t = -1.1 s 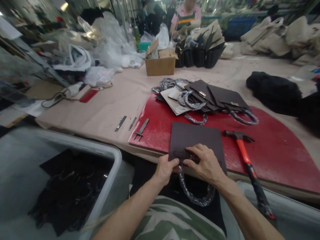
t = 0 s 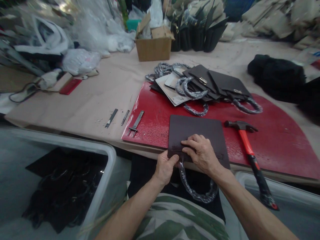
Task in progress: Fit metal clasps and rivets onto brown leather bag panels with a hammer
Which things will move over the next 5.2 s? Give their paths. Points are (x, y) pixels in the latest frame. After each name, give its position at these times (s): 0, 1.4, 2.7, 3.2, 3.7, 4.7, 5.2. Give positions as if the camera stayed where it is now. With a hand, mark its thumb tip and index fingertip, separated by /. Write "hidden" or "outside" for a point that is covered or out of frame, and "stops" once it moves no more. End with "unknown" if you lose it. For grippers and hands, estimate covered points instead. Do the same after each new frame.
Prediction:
left hand: (180, 154)/(180, 152) (181, 154)/(181, 152) (177, 151)/(176, 154) (175, 150)/(175, 154) (171, 150)/(171, 155) (118, 112)/(112, 118) (140, 123)/(132, 126)
right hand: (184, 147)/(181, 144) (181, 157)/(183, 141) (181, 149)/(182, 140) (183, 145)/(182, 141) stops

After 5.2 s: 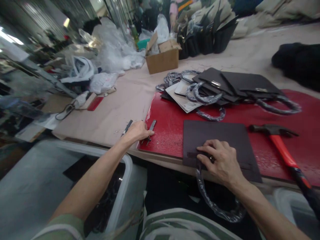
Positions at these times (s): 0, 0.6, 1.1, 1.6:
pronged metal punch: (150, 131) (157, 133) (159, 138) (178, 153)
left hand: (153, 133)/(146, 136) (161, 134)/(159, 132) (166, 142)/(166, 138) (187, 157)/(188, 152)

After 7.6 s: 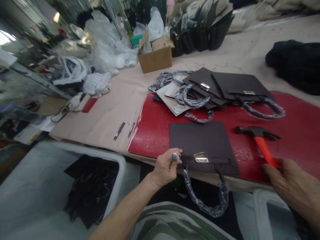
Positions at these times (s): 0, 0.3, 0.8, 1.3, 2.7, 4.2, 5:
brown leather bag panel with handle: (201, 147) (200, 148) (199, 150) (198, 150) (192, 146) (185, 146) (185, 146)
claw hammer with orange and black handle: (271, 164) (283, 169) (273, 187) hidden (267, 168) stops
pronged metal punch: (176, 158) (180, 156) (182, 155) (180, 158) (164, 147) (186, 154) (184, 150)
left hand: (178, 159)/(182, 156) (179, 160)/(183, 157) (178, 160)/(183, 158) (178, 160)/(182, 159) (167, 152)/(170, 149) (190, 160)/(195, 157) (192, 157)/(195, 155)
right hand: (266, 161)/(271, 167) (266, 169)/(268, 172) (257, 202)/(260, 195) unknown

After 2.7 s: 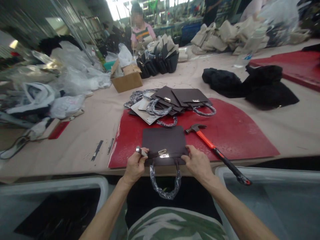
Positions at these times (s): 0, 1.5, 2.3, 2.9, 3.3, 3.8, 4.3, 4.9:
pronged metal punch: (142, 152) (159, 151) (159, 148) (167, 152) (170, 153) (169, 156) (168, 157) (171, 151)
left hand: (144, 155)/(147, 152) (163, 156)/(166, 153) (164, 154)/(166, 151) (170, 157)/(171, 154) (172, 158)/(173, 155) (171, 159)/(173, 156) (170, 161)/(173, 157) (173, 157)/(176, 154)
right hand: (184, 156)/(186, 147) (178, 163)/(175, 155) (177, 162)/(174, 150) (177, 163)/(174, 150) (177, 163)/(175, 150) (178, 162)/(177, 149) stops

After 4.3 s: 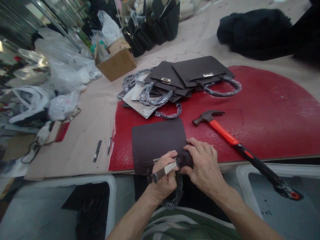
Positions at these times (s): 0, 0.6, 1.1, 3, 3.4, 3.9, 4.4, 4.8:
pronged metal punch: (166, 171) (169, 164) (174, 161) (181, 155) (178, 152) (81, 145) (86, 157) (86, 157)
left hand: (173, 166)/(177, 163) (176, 163)/(179, 159) (178, 162)/(182, 161) (180, 162)/(182, 162) (178, 160)/(181, 159) (91, 150)/(92, 154) (132, 164)/(134, 160) (141, 169)/(144, 167)
right hand: (186, 163)/(184, 150) (185, 163)/(184, 150) (220, 149)/(223, 140) unknown

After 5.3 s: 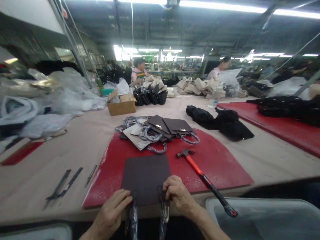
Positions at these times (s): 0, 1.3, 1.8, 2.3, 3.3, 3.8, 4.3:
brown leather bag panel with handle: (146, 179) hidden hidden (151, 172) (155, 174) stops

